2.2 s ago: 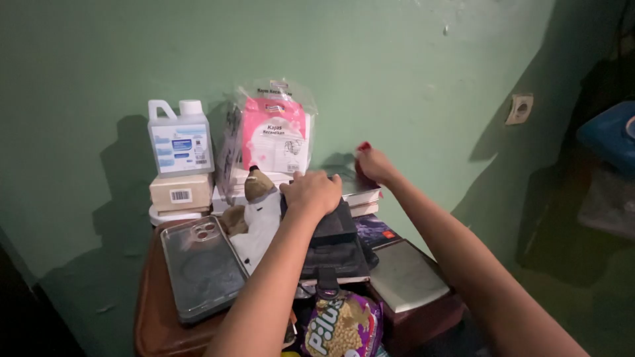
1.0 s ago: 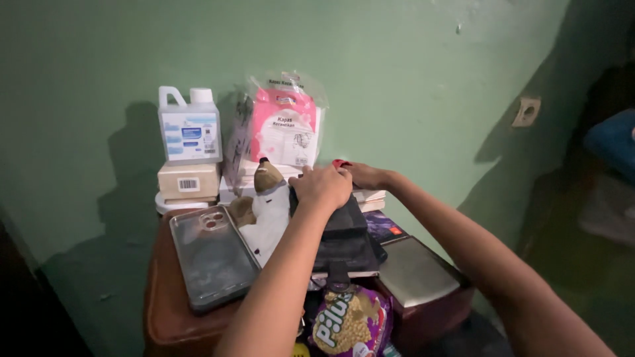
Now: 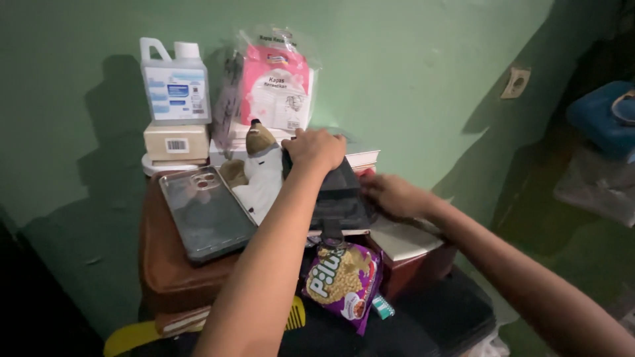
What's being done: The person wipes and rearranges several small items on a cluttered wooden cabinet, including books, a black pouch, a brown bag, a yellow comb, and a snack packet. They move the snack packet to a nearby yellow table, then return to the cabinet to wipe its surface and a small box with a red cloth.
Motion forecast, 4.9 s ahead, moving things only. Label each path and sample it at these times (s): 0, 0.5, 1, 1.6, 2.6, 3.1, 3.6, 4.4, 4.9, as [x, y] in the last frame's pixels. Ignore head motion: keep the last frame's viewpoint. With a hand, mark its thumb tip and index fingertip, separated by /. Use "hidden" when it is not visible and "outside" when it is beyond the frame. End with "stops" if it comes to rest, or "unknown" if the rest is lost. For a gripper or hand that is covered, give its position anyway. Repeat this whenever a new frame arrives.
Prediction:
red cloth: [367, 177] [363, 170] [377, 177] [389, 172] [388, 166] [410, 163] [435, 182] [436, 109] [472, 137]
stack of silver and gold books: [360, 155] [360, 155] [360, 155] [360, 155] [364, 139] [395, 125] [440, 116] [417, 242] [411, 267]
left hand: [337, 136]/[323, 140] [337, 134]/[322, 138] [339, 134]/[323, 139] [340, 131]/[324, 135] [343, 132]/[328, 136] [343, 136]/[323, 137] [375, 75]/[371, 109] [400, 211]/[345, 149] [378, 203]/[336, 149]
right hand: [367, 191]/[363, 193] [365, 188]/[358, 189] [372, 194]/[362, 191] [391, 175]/[387, 185] [365, 131]/[368, 158] [417, 116]/[408, 144] [474, 124]/[440, 148] [377, 183]/[395, 105] [424, 171]/[450, 123]

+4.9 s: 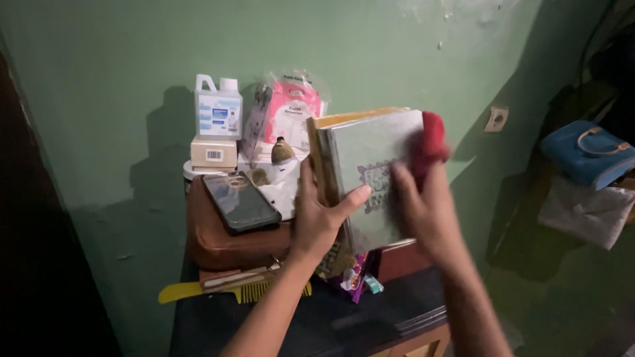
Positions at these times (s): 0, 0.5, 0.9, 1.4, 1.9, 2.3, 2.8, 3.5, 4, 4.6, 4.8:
red cloth: [431, 144] [438, 195] [473, 187] [470, 184] [467, 181] [465, 178] [411, 184] [383, 183] [405, 168] stops
stack of silver and gold books: [369, 180] [379, 178] [425, 166] [430, 181] [434, 190] [427, 174] [378, 157] [362, 163] [388, 132] stops
left hand: [364, 190]/[334, 152] [364, 188]/[347, 153] [422, 181]/[384, 143] [435, 185]/[395, 147] [436, 167]/[402, 157] [423, 147]/[388, 137] [348, 166]/[330, 148] [354, 169]/[341, 149] [361, 191]/[358, 182] [352, 203]/[355, 192] [355, 194]/[362, 184]
right hand: [397, 167]/[417, 134] [408, 206]/[405, 183] [438, 206]/[441, 160] [443, 207]/[450, 178] [463, 182]/[450, 171] [435, 177]/[442, 164] [385, 144]/[385, 162] [361, 151]/[359, 163] [403, 120]/[395, 137] stops

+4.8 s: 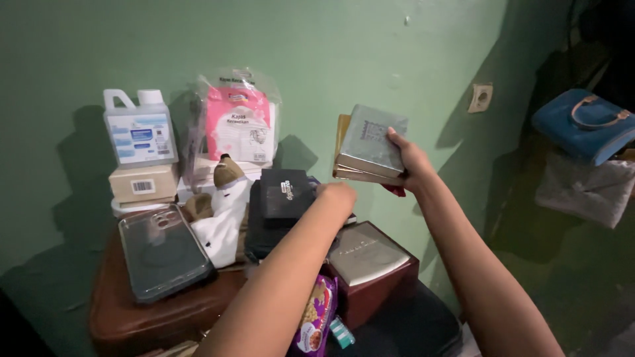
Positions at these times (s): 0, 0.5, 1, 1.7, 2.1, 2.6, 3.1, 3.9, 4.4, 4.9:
red cloth: [395, 188] [390, 203] [367, 203] [373, 199] [344, 167] [374, 196] [371, 202] [355, 183] [359, 222] [351, 229]
stack of silver and gold books: [372, 145] [353, 177] [332, 181] [330, 184] [336, 185] [330, 184] [336, 188] [328, 189] [319, 217] [319, 217]
black fabric pouch: [266, 234] [266, 234] [266, 234] [266, 234] [266, 234] [266, 234] [266, 234] [309, 269] [316, 268] [300, 261]
small black box with white logo: [286, 193] [286, 193] [286, 193] [286, 193] [286, 193] [286, 193] [286, 193] [286, 193] [312, 227] [300, 232]
left hand: [339, 220]/[347, 206] [314, 186]/[309, 172] [322, 190]/[313, 184] [313, 193]/[302, 183] [327, 205]/[310, 189] [323, 209]/[311, 194] [329, 206]/[315, 188] [320, 186]/[296, 172] [309, 208]/[268, 199] [293, 205]/[254, 197]
right hand: [393, 129]/[383, 147] [365, 158]/[363, 178] [338, 168]/[338, 182] [336, 171]/[350, 193] [332, 169]/[338, 186] [339, 174]/[362, 196] [337, 175]/[362, 205] [339, 183]/[353, 206] [325, 205]/[338, 225] [318, 222]/[325, 228]

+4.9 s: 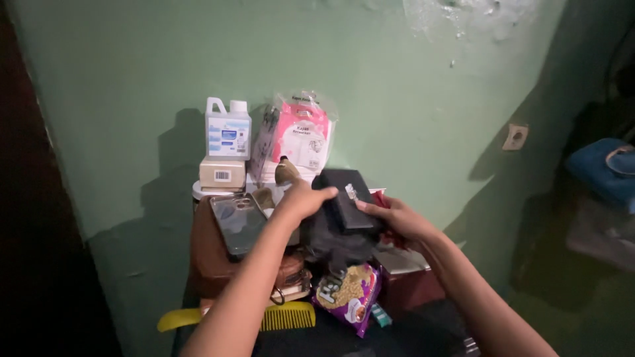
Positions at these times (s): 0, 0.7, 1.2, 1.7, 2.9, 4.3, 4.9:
red cloth: [385, 213] [422, 214] [421, 170] [368, 126] [364, 126] [329, 154] [330, 144]
black fabric pouch: [335, 241] [312, 166] [335, 190] [364, 223] [350, 213] [359, 159] [372, 165]
small black box with white logo: [351, 199] [391, 228] [389, 239] stops
left hand: [336, 193]/[302, 184] [291, 150]/[283, 147] [310, 165]/[323, 167] [348, 181]/[366, 181] [339, 174]/[358, 171] [339, 186]/[343, 173] [341, 192]/[344, 178]
right hand: [360, 203]/[363, 212] [405, 216]/[410, 221] [416, 179]/[418, 184] [358, 146]/[361, 136] [340, 158]/[360, 138] [354, 179]/[345, 150] [345, 173]/[343, 152]

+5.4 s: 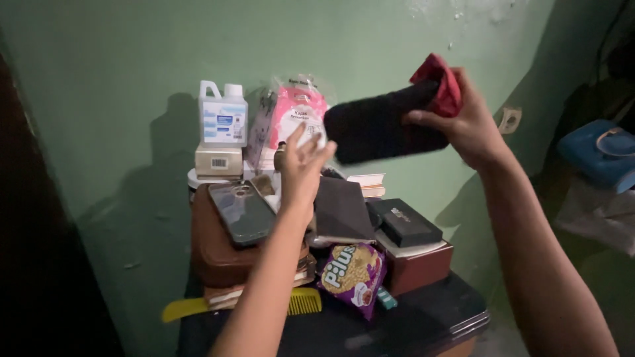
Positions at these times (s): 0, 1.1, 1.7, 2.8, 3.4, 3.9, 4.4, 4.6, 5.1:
red cloth: [440, 85] [405, 134] [398, 196] hidden [342, 151] [374, 181] [456, 131] [435, 125] hidden
black fabric pouch: [385, 125] [309, 146] stops
small black box with white logo: [405, 222] [405, 222] [385, 205] [360, 139] [348, 145] [346, 154] [388, 152] [383, 149] [393, 142]
left hand: [336, 148]/[320, 124] [346, 171]/[342, 146] [359, 169]/[349, 154] [326, 125]/[366, 125] [318, 120]/[363, 121] [326, 123]/[358, 140] [362, 144]/[375, 148] [357, 134]/[373, 143] [339, 133]/[358, 154]
right hand: [412, 118]/[424, 77] [390, 141]/[392, 128] [380, 221]/[405, 196] [335, 170]/[332, 133] [346, 165]/[339, 130] [351, 201]/[358, 154] [439, 124]/[436, 139] [440, 133]/[437, 105] [349, 148]/[349, 116]

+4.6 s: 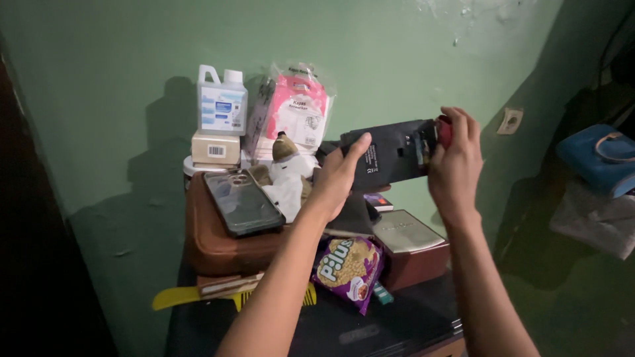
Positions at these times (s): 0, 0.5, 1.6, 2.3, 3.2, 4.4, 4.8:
red cloth: [443, 132] hidden [445, 158] hidden [347, 135] [342, 148] [350, 142]
small black box with white logo: [391, 154] [401, 147] [397, 152] [377, 152] [339, 146] [331, 150] [336, 150]
left hand: [369, 139]/[382, 148] [349, 137]/[364, 157] [393, 169]/[391, 158] [377, 168]/[379, 152] [299, 147]/[279, 148] [307, 155]/[279, 147] [311, 158]/[283, 151]
right hand: [448, 140]/[447, 112] [361, 154]/[362, 122] [435, 146]/[429, 143] [402, 127]/[399, 121] [352, 136]/[350, 130] [344, 158]/[329, 151] [330, 159]/[357, 144]

